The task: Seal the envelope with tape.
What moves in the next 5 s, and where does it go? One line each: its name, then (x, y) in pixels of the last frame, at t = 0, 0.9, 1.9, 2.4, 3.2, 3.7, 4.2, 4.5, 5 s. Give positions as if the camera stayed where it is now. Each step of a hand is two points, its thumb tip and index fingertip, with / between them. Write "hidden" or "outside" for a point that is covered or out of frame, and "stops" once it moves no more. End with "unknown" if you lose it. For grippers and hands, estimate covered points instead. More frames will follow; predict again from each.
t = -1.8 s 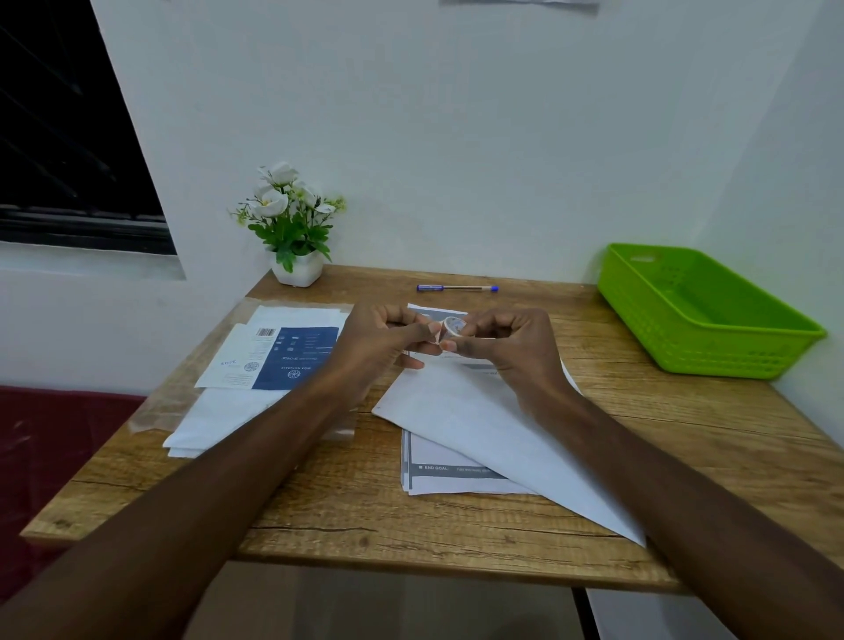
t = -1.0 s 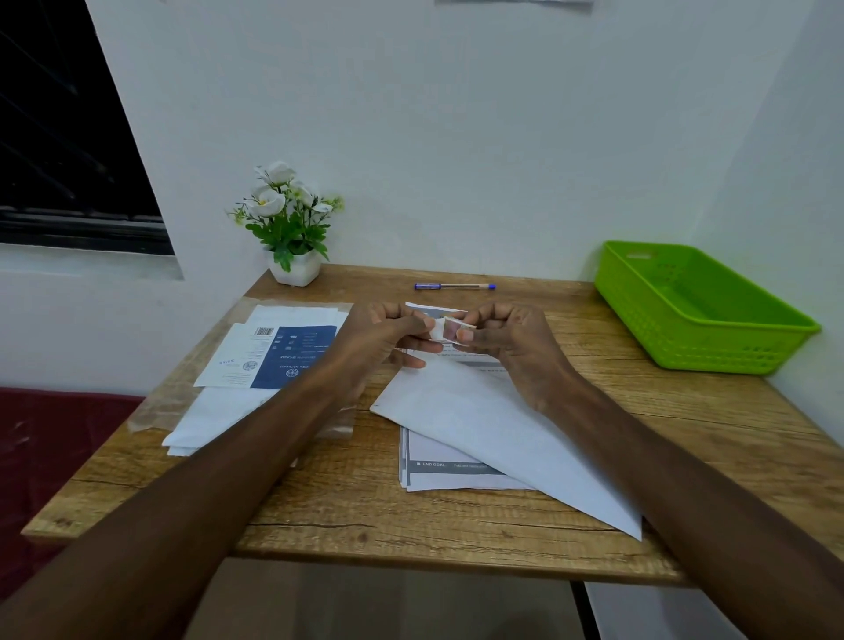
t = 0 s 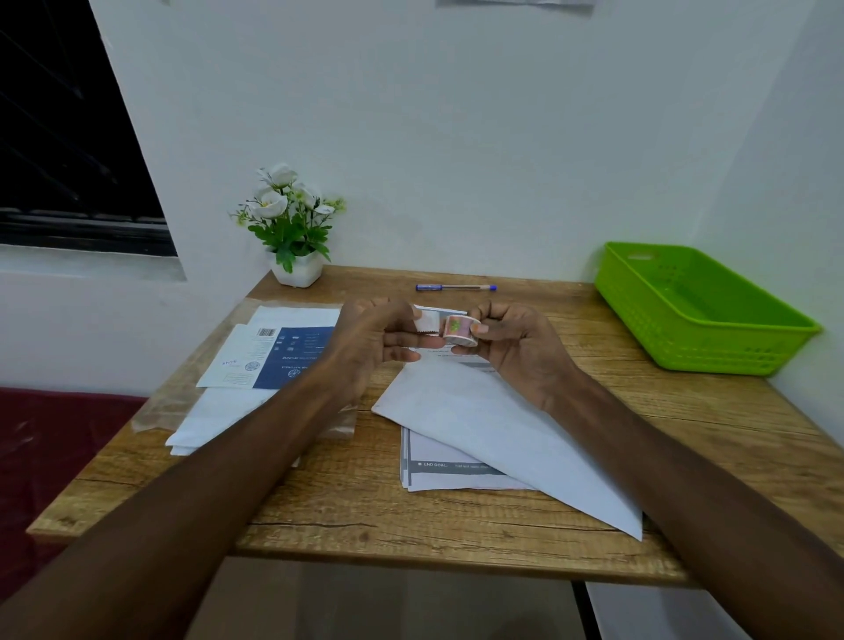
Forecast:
small roll of printed tape: (460, 330) (406, 279) (390, 285) stops
piece of printed tape: (429, 321) (388, 294) (407, 294) (444, 329) (440, 343) (437, 349) (422, 357) stops
left hand: (422, 316)/(423, 317) (377, 282)/(391, 287) (398, 289)/(405, 292) (440, 321)/(440, 316) (428, 344)/(432, 330) (409, 338)/(410, 336) (410, 351)/(413, 343) (414, 339)/(411, 341) (415, 350)/(415, 350)
right hand: (470, 335)/(472, 328) (400, 294)/(409, 275) (426, 257)/(418, 280) (451, 342)/(449, 321) (450, 356)/(451, 343) (448, 360)/(439, 351) (438, 361)/(427, 355) (444, 362)/(429, 350) (444, 360)/(426, 345)

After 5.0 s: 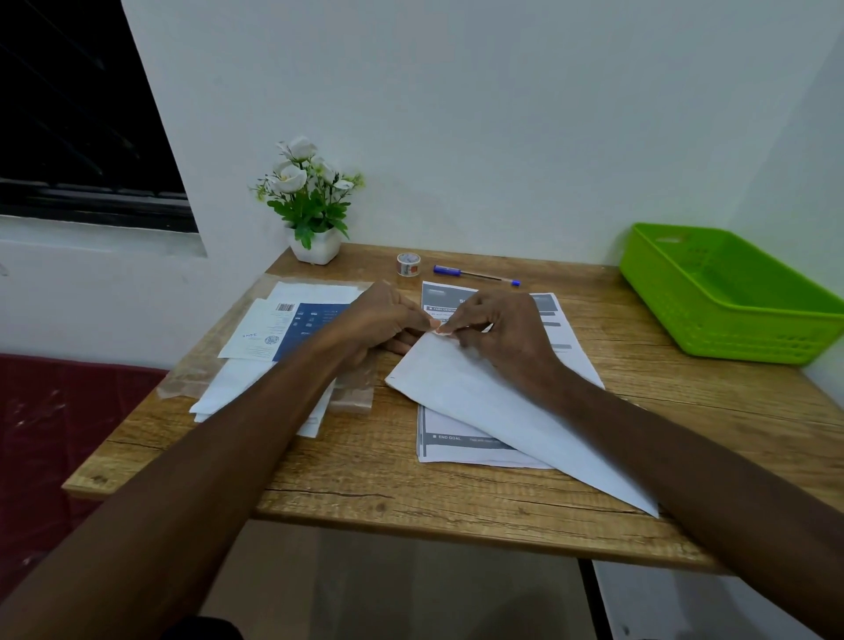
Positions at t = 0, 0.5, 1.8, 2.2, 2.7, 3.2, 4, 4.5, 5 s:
piece of printed tape: (439, 330) (440, 329) (456, 315) (455, 311) (473, 294) (482, 290) (487, 284) (503, 279) (571, 289)
long white envelope: (518, 416) (520, 416) (534, 410) (531, 419) (517, 410) (521, 417) (492, 402) (509, 397) (554, 428)
left hand: (433, 328)/(433, 328) (436, 326)/(432, 330) (449, 303)/(452, 307) (451, 311)/(444, 309) (447, 320)/(438, 316) (446, 306)/(442, 309) (426, 283)/(422, 290) (438, 295)/(436, 297) (485, 288)/(487, 289)
right hand: (462, 339)/(444, 323) (454, 336)/(445, 326) (447, 332)/(457, 327) (453, 327)/(455, 325) (472, 298)/(474, 304) (479, 290)/(483, 299) (488, 286)/(482, 289) (504, 277)/(502, 292) (570, 321)/(567, 300)

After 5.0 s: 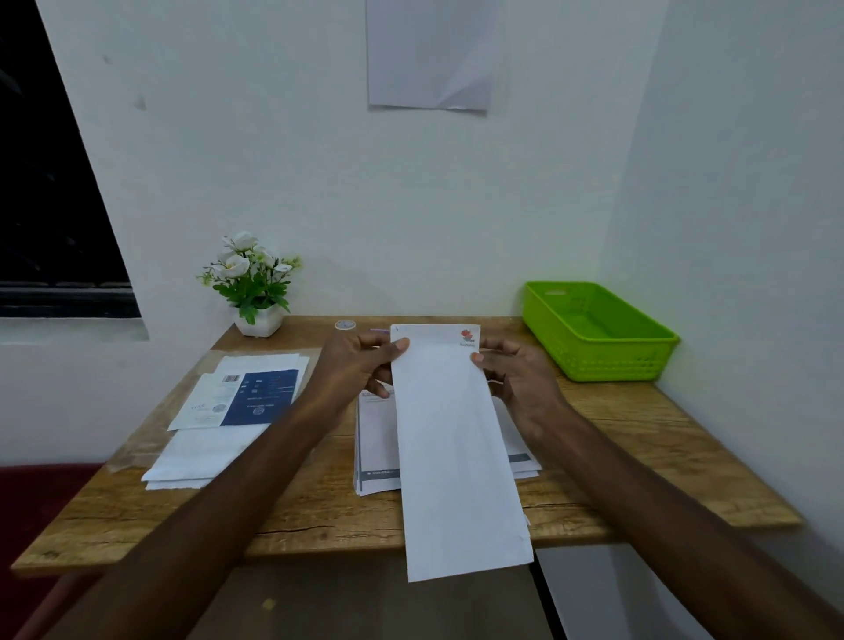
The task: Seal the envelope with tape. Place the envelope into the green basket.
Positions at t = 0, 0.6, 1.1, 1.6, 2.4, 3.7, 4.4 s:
piece of printed tape: (467, 338) (587, 285) (590, 269) (590, 279) (582, 298) (580, 309) (575, 312)
long white envelope: (452, 442) (574, 368) (575, 326) (594, 316) (582, 318) (579, 329) (577, 323)
left hand: (401, 343)/(404, 344) (529, 291)/(525, 302) (546, 271)/(536, 271) (547, 275)/(543, 275) (556, 295)/(556, 285) (575, 325)/(560, 312) (467, 334)/(455, 330)
right hand: (471, 362)/(466, 347) (598, 311)/(598, 297) (608, 295)/(607, 304) (630, 319)/(634, 312) (615, 315)/(615, 306) (598, 347)/(612, 329) (506, 342)/(507, 333)

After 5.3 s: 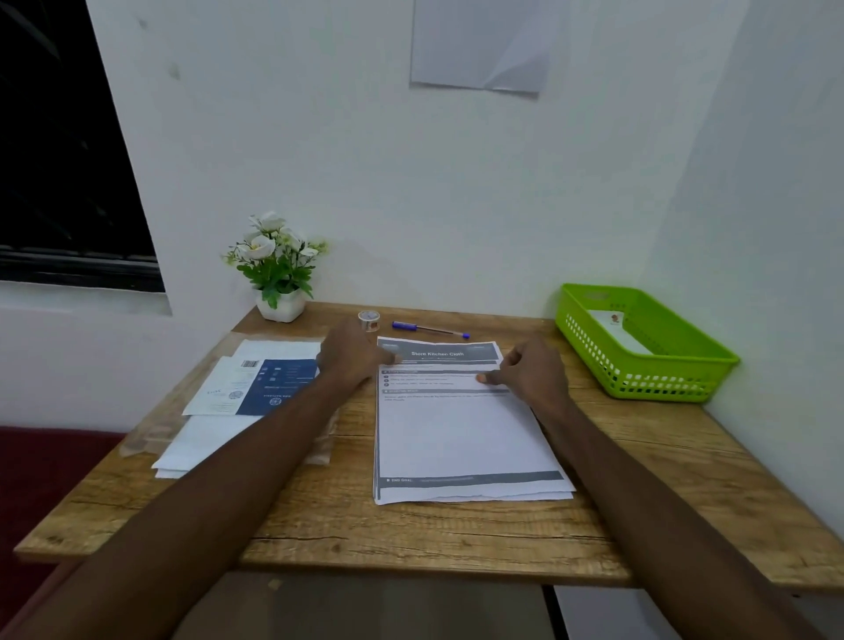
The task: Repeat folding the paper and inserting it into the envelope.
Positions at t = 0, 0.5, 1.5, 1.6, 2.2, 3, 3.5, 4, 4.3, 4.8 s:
printed paper sheet: (455, 416) (458, 420) (460, 415) (458, 418) (462, 417) (451, 395) (454, 404) (452, 403) (451, 404) (453, 379)
left hand: (401, 356)/(374, 348) (399, 355)/(387, 343) (381, 354)/(391, 346) (378, 355)/(390, 350) (393, 369)/(397, 348) (382, 343)/(391, 335) (379, 367)/(400, 364) (407, 390)/(401, 368) (405, 391)/(404, 367) (405, 365)/(400, 349)
right hand: (475, 381)/(507, 380) (471, 379)/(506, 378) (505, 371)/(506, 349) (513, 370)/(506, 350) (513, 366)/(511, 364) (512, 373)/(522, 361) (521, 380)/(511, 372) (508, 378)/(503, 373) (488, 395)/(486, 361) (497, 382)/(511, 352)

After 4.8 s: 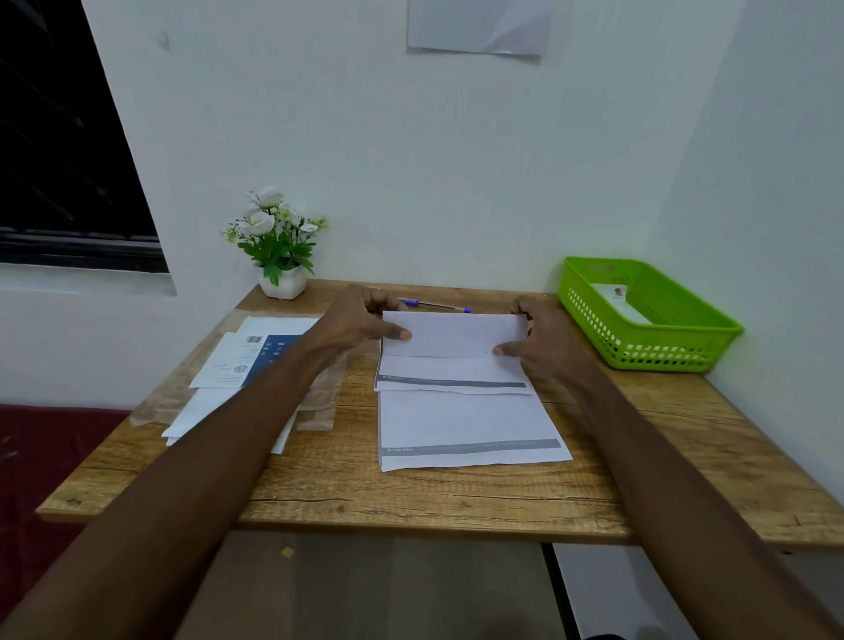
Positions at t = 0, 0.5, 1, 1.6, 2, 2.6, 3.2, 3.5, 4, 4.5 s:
printed paper sheet: (454, 351) (448, 359) (450, 362) (436, 356) (438, 356) (440, 363) (458, 367) stops
left hand: (406, 338)/(401, 322) (385, 352)/(407, 335) (408, 349)/(410, 338) (410, 359)/(413, 344) (409, 360)/(405, 341) (406, 364)/(399, 343) (311, 337)/(307, 322) (265, 371)/(258, 361) (245, 376)/(238, 369) (240, 370)/(235, 370)
right hand: (498, 354)/(511, 325) (507, 360)/(500, 347) (534, 357)/(492, 356) (456, 374)/(447, 345) (463, 373)/(464, 341) (464, 379)/(466, 348) (356, 400)/(348, 378) (255, 433)/(266, 407) (256, 440)/(260, 425) (253, 438)/(251, 423)

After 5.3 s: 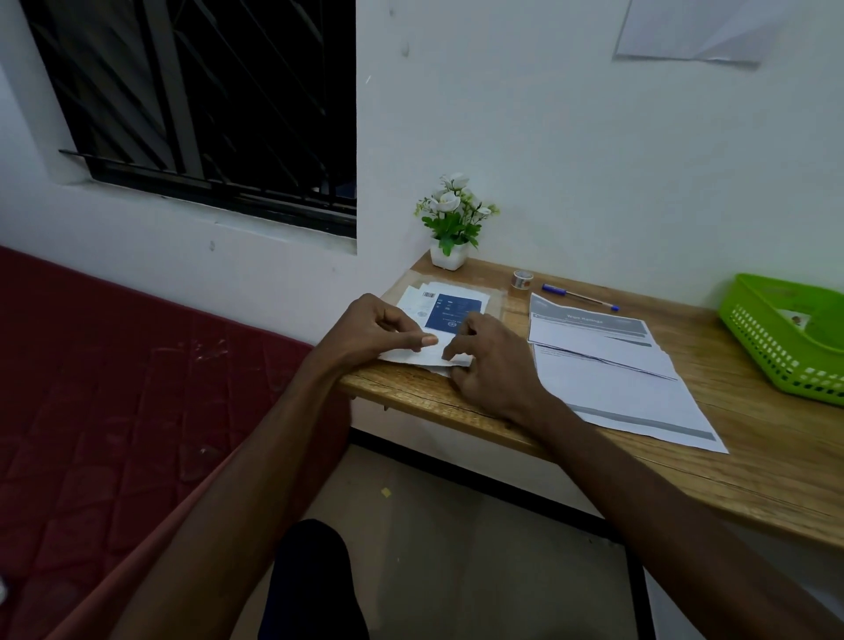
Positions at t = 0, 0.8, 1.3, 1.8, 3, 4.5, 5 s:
long white envelope: (426, 351) (452, 399) (527, 403) (581, 365) (581, 288) (568, 318) (562, 302)
left hand: (430, 336)/(423, 341) (447, 351)/(445, 342) (495, 403)/(490, 354) (520, 326)/(504, 325) (512, 255)/(508, 254) (607, 343)/(583, 308) (576, 331)/(576, 314)
right hand: (445, 366)/(441, 351) (519, 413)/(513, 403) (613, 376)/(618, 388) (675, 349)/(673, 352) (645, 336)/(640, 317) (603, 343)/(619, 327) (589, 329)/(608, 316)

